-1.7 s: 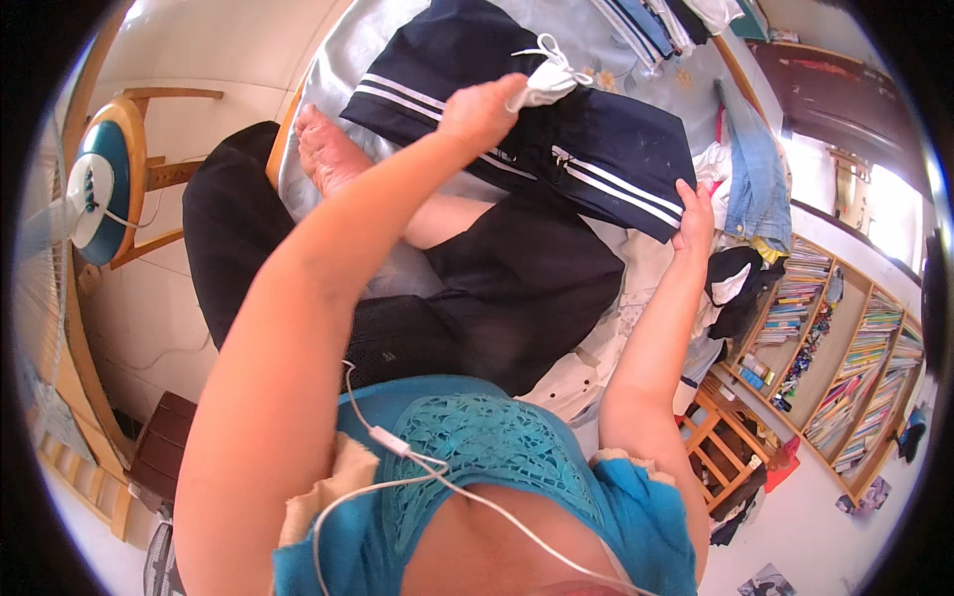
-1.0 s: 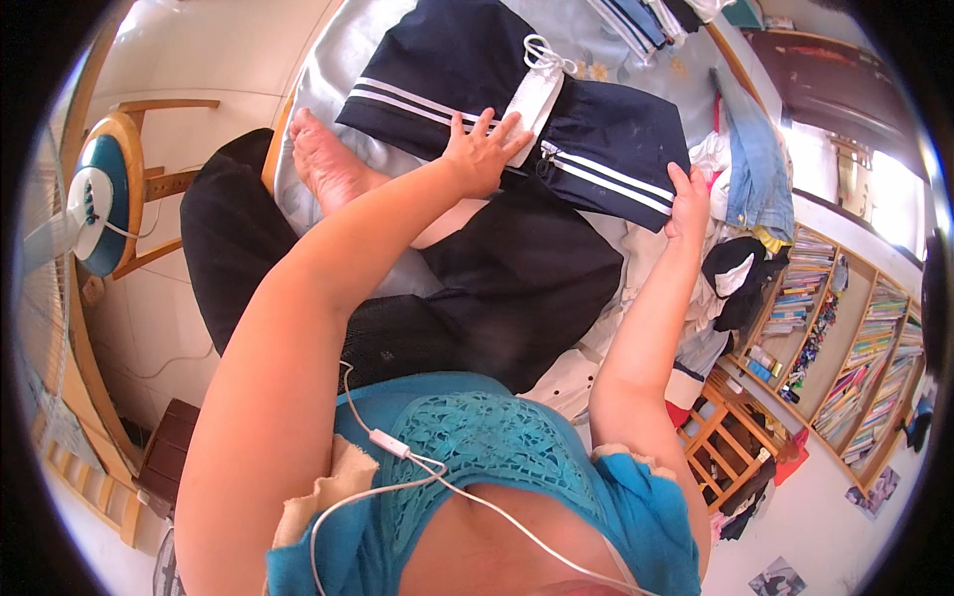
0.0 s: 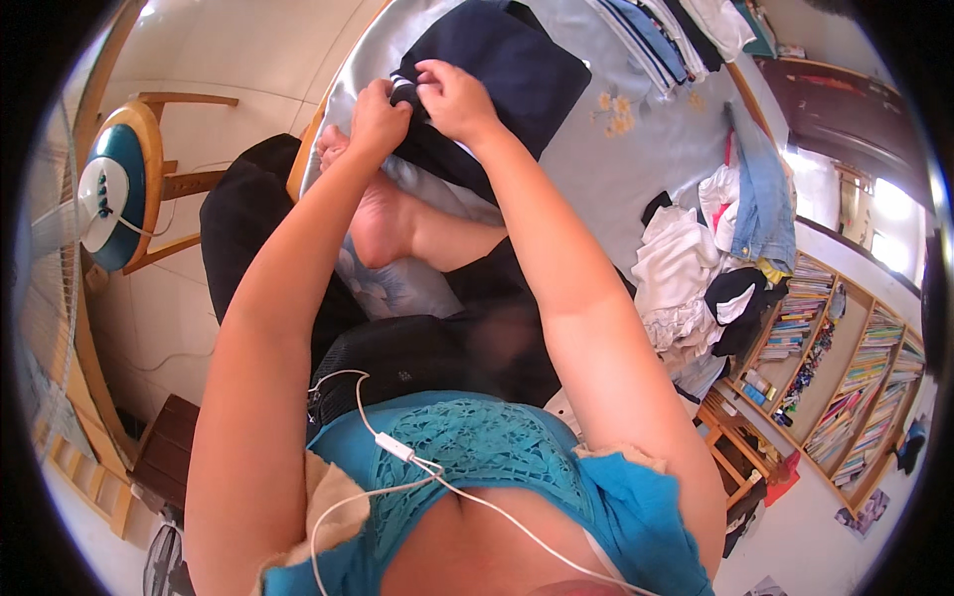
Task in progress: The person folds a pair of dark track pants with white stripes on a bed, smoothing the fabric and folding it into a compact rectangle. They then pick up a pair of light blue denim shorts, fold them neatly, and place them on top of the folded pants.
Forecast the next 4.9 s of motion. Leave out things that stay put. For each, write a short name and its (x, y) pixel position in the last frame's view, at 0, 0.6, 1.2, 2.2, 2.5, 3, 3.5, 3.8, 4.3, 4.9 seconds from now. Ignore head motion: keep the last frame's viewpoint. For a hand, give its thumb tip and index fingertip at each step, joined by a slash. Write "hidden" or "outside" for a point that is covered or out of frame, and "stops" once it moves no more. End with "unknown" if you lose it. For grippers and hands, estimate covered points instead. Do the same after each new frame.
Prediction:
navy track pants with white stripes: (495, 92) (484, 95) (512, 99) (512, 122) (518, 116) (518, 113) (518, 103) (583, 39) (477, 100) (473, 100)
left hand: (406, 99)/(388, 86) (415, 104)/(409, 101) (509, 196)/(500, 182) (460, 105)/(444, 86) (458, 96)/(461, 85) (445, 88)/(436, 76) (459, 85)/(441, 91) (599, 104)/(584, 79) (510, 182)/(503, 165) (526, 155)/(510, 149)
right hand: (434, 82)/(431, 66) (537, 121)/(541, 119) (544, 97)/(574, 62) (529, 64)/(511, 49) (529, 47)/(526, 44) (549, 32)/(550, 23) (571, 104)/(592, 91) (594, 92)/(571, 68) (567, 155)/(562, 144) (563, 117)/(558, 117)

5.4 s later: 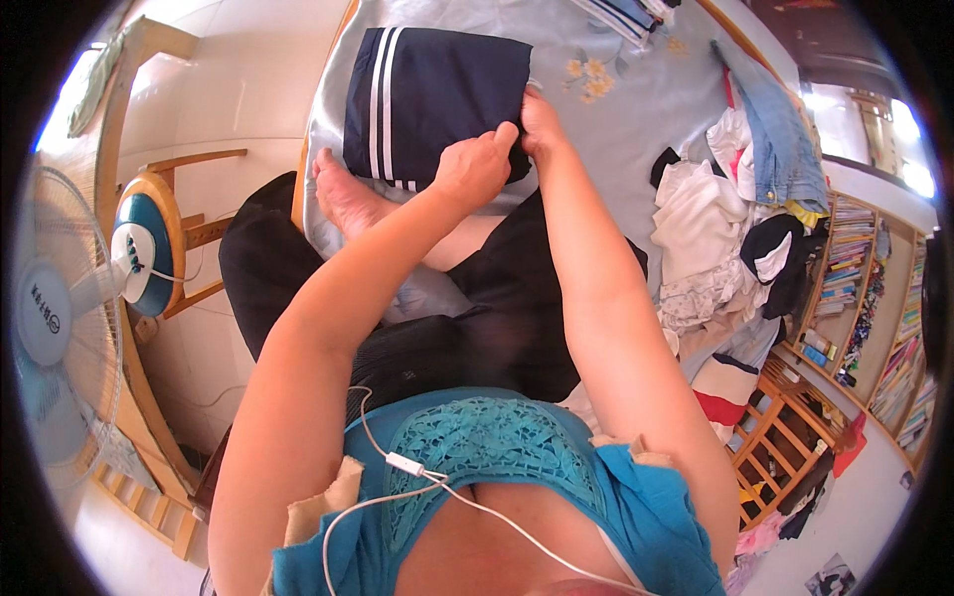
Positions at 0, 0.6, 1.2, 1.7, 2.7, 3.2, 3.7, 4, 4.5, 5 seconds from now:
navy track pants with white stripes: (438, 104) (437, 106) (441, 108) (448, 102) (462, 110) (462, 107) (496, 66) (516, 77) (488, 110) (478, 121)
left hand: (511, 153)/(501, 150) (503, 187)/(506, 180) (517, 178)/(519, 170) (491, 160)/(497, 139) (414, 174)/(393, 162) (420, 160)/(395, 157) (405, 26)/(395, 15) (421, 75)/(401, 66) (403, 121)/(397, 87) (462, 163)/(468, 120)
right hand: (508, 82)/(499, 79) (507, 67)/(489, 71) (527, 51)/(532, 64) (519, 51)/(525, 51) (553, 113)/(553, 117) (529, 122)/(554, 131) (600, 55)/(603, 42) (588, 113)/(610, 108) (558, 143)/(587, 131) (476, 107)/(467, 75)

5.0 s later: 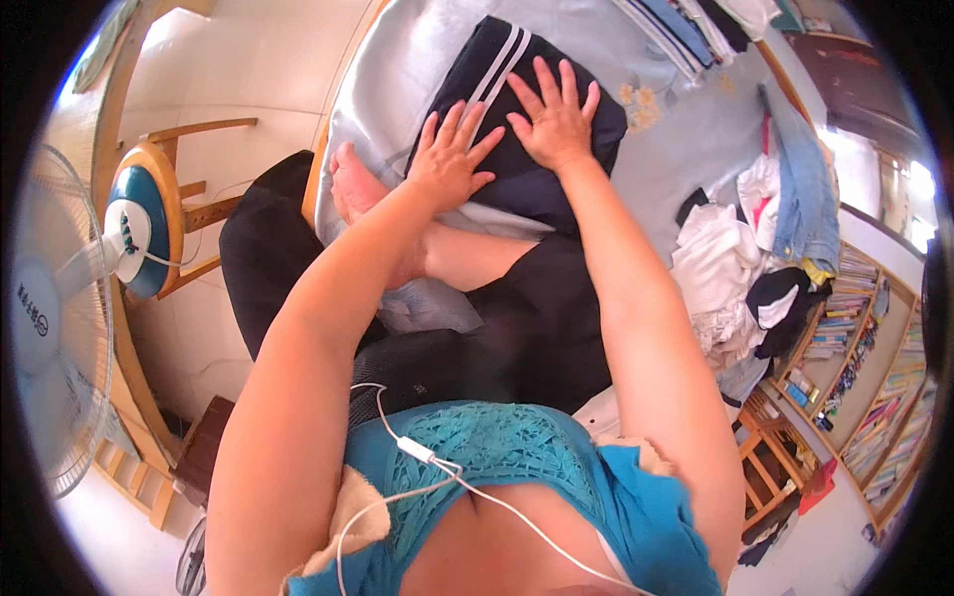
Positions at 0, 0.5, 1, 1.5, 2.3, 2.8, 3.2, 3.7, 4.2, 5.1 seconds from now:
navy track pants with white stripes: (514, 131) (520, 126) (523, 126) (527, 127) (520, 126) (523, 123) (519, 112) (518, 113) (519, 109) (533, 126)
right hand: (513, 115)/(509, 80) (541, 134)/(553, 90) (574, 118)/(595, 100) (622, 110)/(612, 104) (617, 99)/(603, 92) (602, 98)/(596, 92) (609, 94)/(596, 93) (598, 90)/(590, 95) (614, 92)/(636, 82) (601, 192)/(597, 189)

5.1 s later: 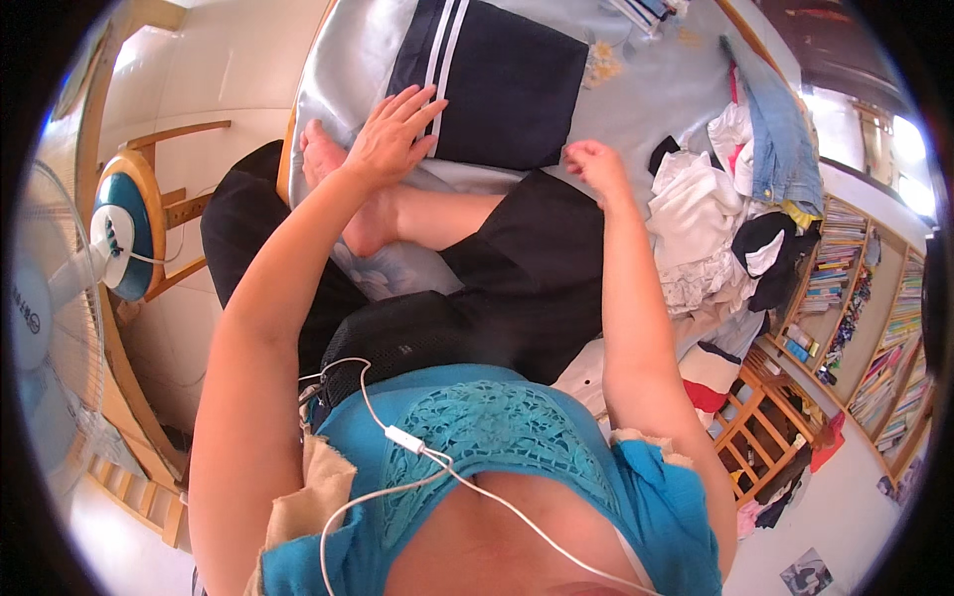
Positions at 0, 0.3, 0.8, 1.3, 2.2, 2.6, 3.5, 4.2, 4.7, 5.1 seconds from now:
navy track pants with white stripes: (495, 86) (492, 83) (493, 85) (489, 85) (703, 150) (417, 169) (408, 185) (408, 188) (405, 196) (402, 200)
left hand: (431, 133)/(444, 100) (426, 134)/(436, 101) (419, 133)/(437, 100) (409, 108)/(371, 84) (493, 153)/(505, 164) (368, 181)/(378, 176) (333, 231)/(332, 209) (338, 238)/(341, 235) (357, 228)/(361, 222) (366, 231)/(364, 216)
right hand: (571, 149)/(567, 148) (552, 151)/(552, 139) (548, 173)/(553, 165) (553, 128)/(553, 139) (758, 105)/(748, 55) (360, 260)/(361, 214) (383, 243)/(383, 233) (383, 251)/(384, 244) (378, 258)/(376, 253) (377, 218)/(357, 212)

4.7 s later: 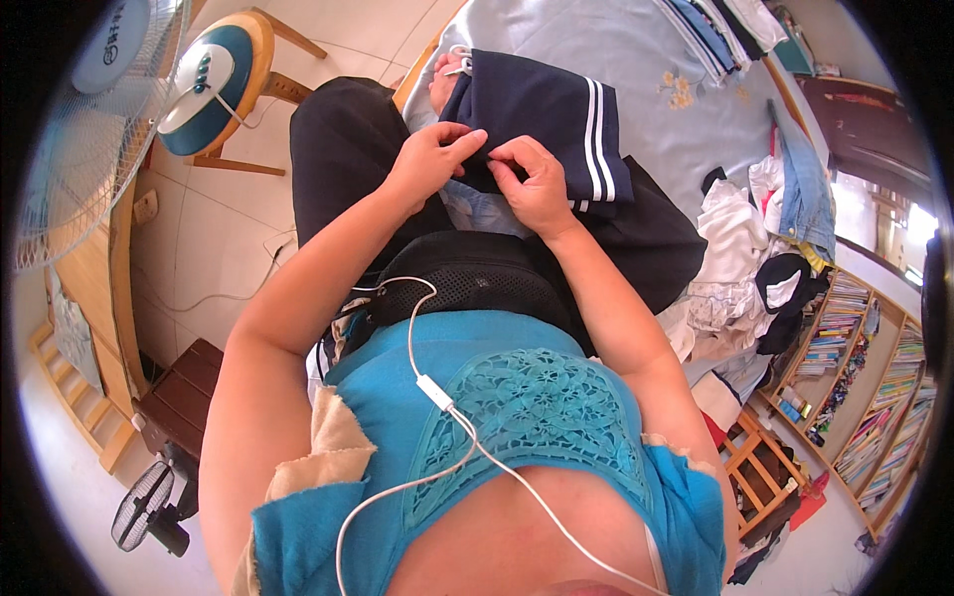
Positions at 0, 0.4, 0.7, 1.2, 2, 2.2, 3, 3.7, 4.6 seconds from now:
left hand: (480, 137)/(476, 141) (493, 139)/(489, 130) (473, 145)/(460, 120) (515, 132)/(506, 111) (460, 147)/(461, 142) (472, 144)/(468, 147) (462, 153)/(457, 156) (465, 156)/(447, 172) (455, 139)/(449, 144)
right hand: (495, 165)/(498, 159) (514, 126)/(498, 115) (531, 102)/(516, 94) (538, 103)/(535, 93) (555, 131)/(551, 120) (578, 141)/(576, 130) (599, 167)/(611, 163) (487, 59)/(491, 60) (605, 163)/(620, 153)

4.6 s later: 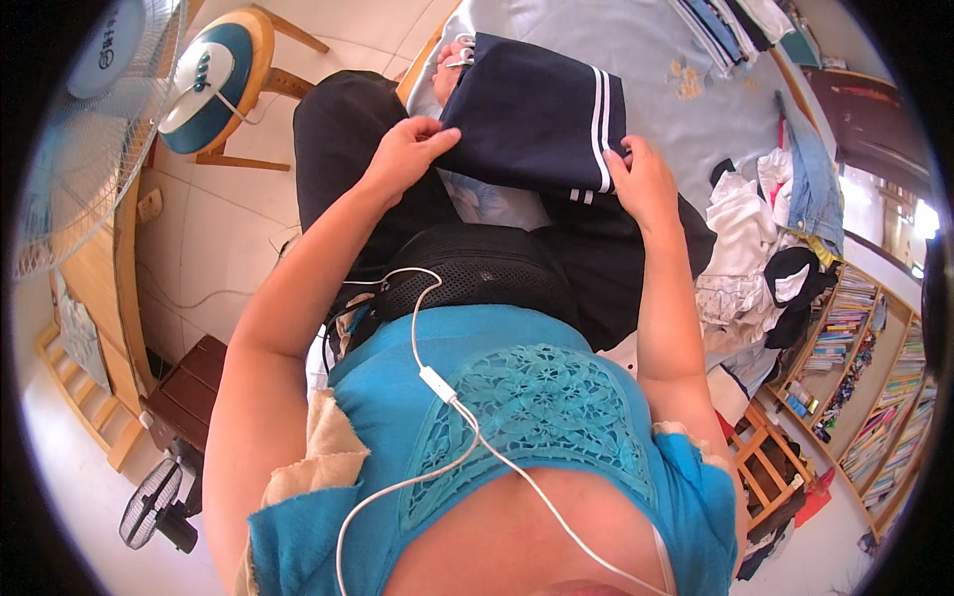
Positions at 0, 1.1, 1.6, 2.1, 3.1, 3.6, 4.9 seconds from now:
navy track pants with white stripes: (529, 115) (534, 118) (532, 110) (610, 53) (591, 63) (692, 92) (769, 5)
left hand: (459, 131)/(453, 136) (464, 122)/(441, 130) (452, 97)/(456, 110) outside (474, 19)/(487, 32) (592, 70)/(600, 81) (514, 146)/(527, 126)
right hand: (612, 154)/(627, 143) (607, 177)/(616, 198) (607, 158)/(598, 153) (734, 98)/(726, 70) (626, 70)/(630, 55) (753, 83)/(731, 71) (759, 4)/outside

